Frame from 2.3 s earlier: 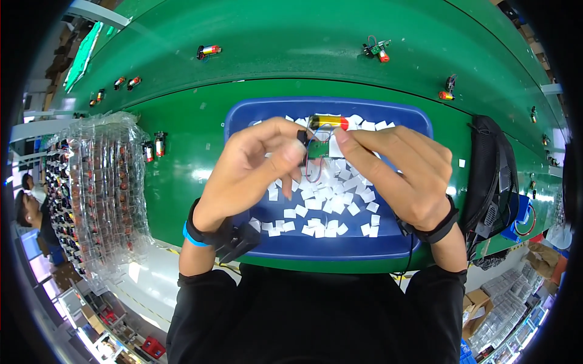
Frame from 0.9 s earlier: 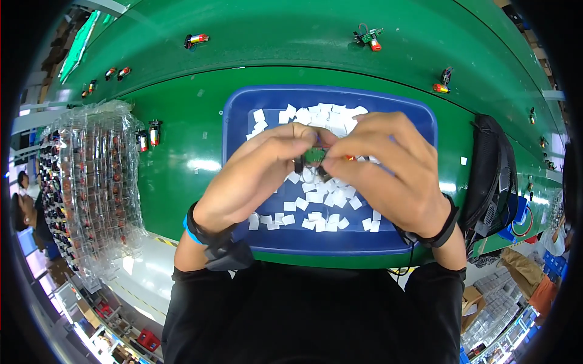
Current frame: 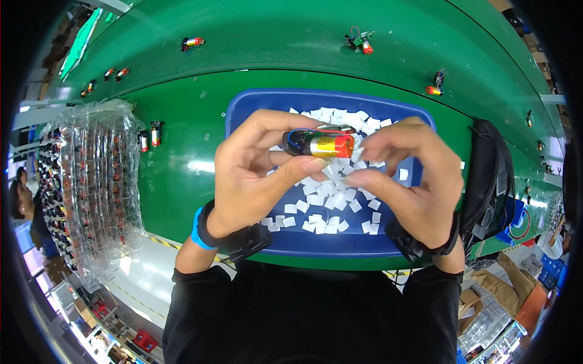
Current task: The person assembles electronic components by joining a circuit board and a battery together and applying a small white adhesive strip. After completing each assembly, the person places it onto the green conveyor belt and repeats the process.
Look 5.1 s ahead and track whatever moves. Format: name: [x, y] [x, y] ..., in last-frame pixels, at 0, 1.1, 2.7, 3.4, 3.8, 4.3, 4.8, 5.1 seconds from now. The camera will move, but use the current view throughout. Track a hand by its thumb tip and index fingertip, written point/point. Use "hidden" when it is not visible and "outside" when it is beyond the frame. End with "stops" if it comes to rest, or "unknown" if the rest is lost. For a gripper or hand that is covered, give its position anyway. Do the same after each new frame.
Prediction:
battery and circuit board assembly: [321, 142] [340, 168] [344, 145] [236, 26] stops
battery and circuit board assembly: [360, 41] [360, 41] [360, 41] [319, 34] [350, 117] [328, 146] [320, 131] [317, 143]
left hand: [320, 162]/[315, 123] [325, 181]/[331, 145] [314, 135]/[326, 146] [319, 36]/[307, 28] [342, 135]/[333, 113] [323, 162]/[307, 132] [328, 151]/[308, 129] [318, 155]/[301, 133]
right hand: [355, 171]/[369, 146] [339, 182]/[354, 179] [344, 166]/[342, 156] [357, 152]/[371, 151] [365, 138]/[373, 116] [364, 173]/[358, 156] [354, 162]/[351, 151] [350, 158]/[352, 145]

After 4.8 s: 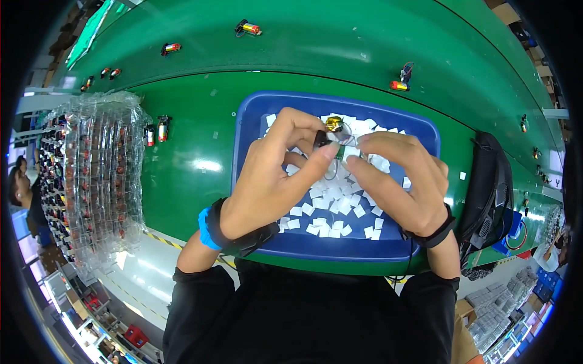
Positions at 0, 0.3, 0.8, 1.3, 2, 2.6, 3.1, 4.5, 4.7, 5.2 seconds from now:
battery and circuit board assembly: [333, 136] [330, 148] [338, 164] [344, 165] [333, 166] [335, 162] [332, 160] [280, 33] stops
battery and circuit board assembly: [402, 79] [402, 79] [402, 79] [402, 79] [402, 79] [402, 79] [402, 79] [348, 64] [369, 57] [357, 133]
left hand: [339, 156]/[321, 134] [327, 160]/[313, 137] [331, 167]/[324, 151] [327, 183]/[334, 152] [326, 182]/[340, 142] [339, 183]/[347, 153] [330, 177]/[333, 138] [357, 49]/[344, 43] [355, 40]/[351, 37] [338, 159]/[333, 112]
right hand: [363, 168]/[362, 157] [359, 163]/[362, 151] [349, 177]/[349, 154] [362, 171]/[364, 153] [357, 184]/[353, 172] [364, 182]/[356, 167] [345, 187]/[356, 159] [357, 180]/[365, 172] [369, 149]/[370, 135] [371, 167]/[363, 158]

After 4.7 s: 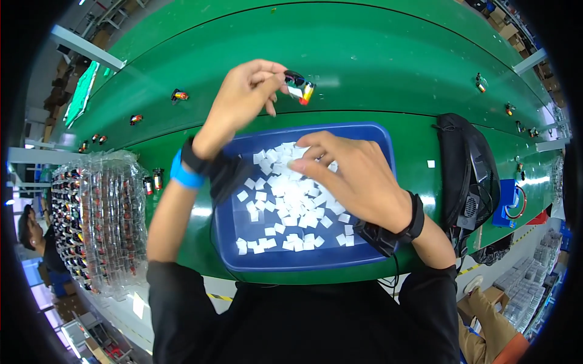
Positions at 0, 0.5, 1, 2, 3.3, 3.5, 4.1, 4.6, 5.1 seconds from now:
battery and circuit board assembly: [299, 87] [280, 155] [276, 165] [274, 185] [281, 186] [281, 190] [286, 187] [272, 182] [274, 187]
left hand: [284, 78]/[285, 75] [273, 178]/[264, 144] [284, 183]/[277, 165] [277, 186]/[280, 176] [277, 199]/[289, 181] [285, 205]/[292, 186] [296, 206]/[293, 178] [282, 205]/[279, 173] [285, 207]/[277, 169]
right hand: [301, 165]/[305, 153] [299, 178]/[297, 173] [304, 176]/[304, 164] [306, 192]/[288, 177] [303, 205]/[293, 196] [303, 200]/[295, 192] [302, 194]/[295, 189] [297, 198]/[292, 173] [290, 203]/[291, 180]

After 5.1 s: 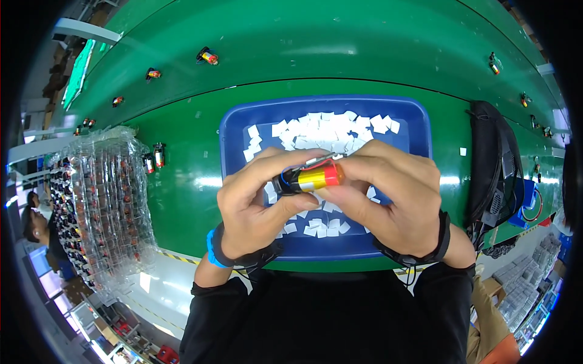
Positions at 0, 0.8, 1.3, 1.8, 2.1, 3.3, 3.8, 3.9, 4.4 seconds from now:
battery and circuit board assembly: [310, 176] [299, 159] [213, 70] [211, 65] stops
battery and circuit board assembly: [159, 156] [159, 156] [159, 156] [155, 154] [208, 138] [313, 129] [313, 138] [313, 138] [320, 137]
left hand: [317, 196]/[309, 149] [317, 175]/[302, 140] [241, 55]/[234, 54] [163, 153]/[154, 143] [209, 130]/[197, 124] [301, 161]/[309, 120] [305, 166]/[307, 125] [308, 170]/[312, 128] [316, 165]/[312, 121]
right hand: [324, 193]/[328, 166] [338, 178]/[336, 144] [344, 170]/[344, 127] [356, 157]/[363, 115] [330, 195]/[325, 157] [347, 140]/[347, 121] [350, 160]/[342, 150] [349, 161]/[341, 151] [343, 153]/[345, 139]

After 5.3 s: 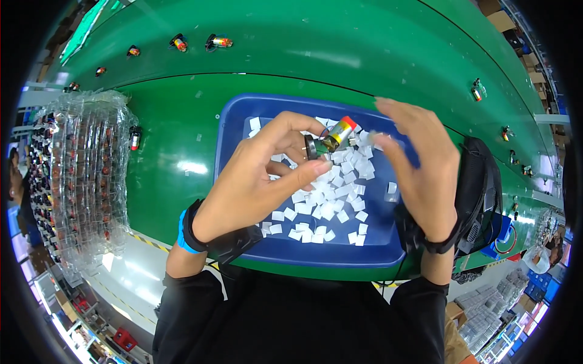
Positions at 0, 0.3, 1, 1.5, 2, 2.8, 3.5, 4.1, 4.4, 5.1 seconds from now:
battery and circuit board assembly: [330, 139] [333, 154] [313, 183] [319, 174] [327, 173] [352, 163] [356, 173] [200, 38] stops
battery and circuit board assembly: [135, 138] [135, 138] [135, 138] [135, 138] [135, 138] [135, 138] [135, 138] [136, 139] [137, 140] [155, 121]
left hand: [324, 169]/[321, 131] [327, 177]/[324, 140] [314, 147]/[326, 148] [322, 175]/[342, 157] [333, 187]/[346, 156] [324, 181]/[324, 136] [332, 178]/[340, 161] [212, 41]/[205, 28] [127, 134]/[139, 115] [152, 124]/[150, 102]
right hand: [375, 141]/[380, 120] [355, 163]/[354, 137] [346, 196]/[341, 182] [351, 185]/[350, 173] [356, 192]/[354, 174] [344, 176]/[346, 159] [344, 182]/[364, 167] [375, 149]/[384, 127] [367, 153]/[371, 139] [341, 185]/[348, 165]

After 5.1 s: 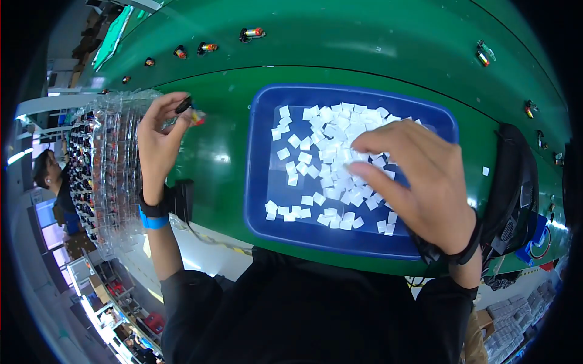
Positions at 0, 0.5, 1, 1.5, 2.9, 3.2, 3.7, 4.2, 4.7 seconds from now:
battery and circuit board assembly: [190, 111] [375, 125] [380, 129] [368, 113] [375, 141] [375, 137] [363, 136] [362, 144] [308, 24]
left hand: [189, 114]/[185, 95] [352, 137]/[360, 85] [357, 141]/[367, 106] [349, 124]/[355, 121] [381, 173]/[382, 128] [370, 156]/[370, 117] [362, 156]/[359, 108] [367, 159]/[364, 126] [329, 28]/[324, 34]
right hand: [363, 166]/[369, 144] [382, 147]/[401, 118] [397, 124]/[399, 101] [393, 142]/[396, 127] [403, 158]/[399, 142] [395, 150]/[400, 123] [378, 161]/[391, 131] [378, 162]/[381, 145] [397, 157]/[419, 156]

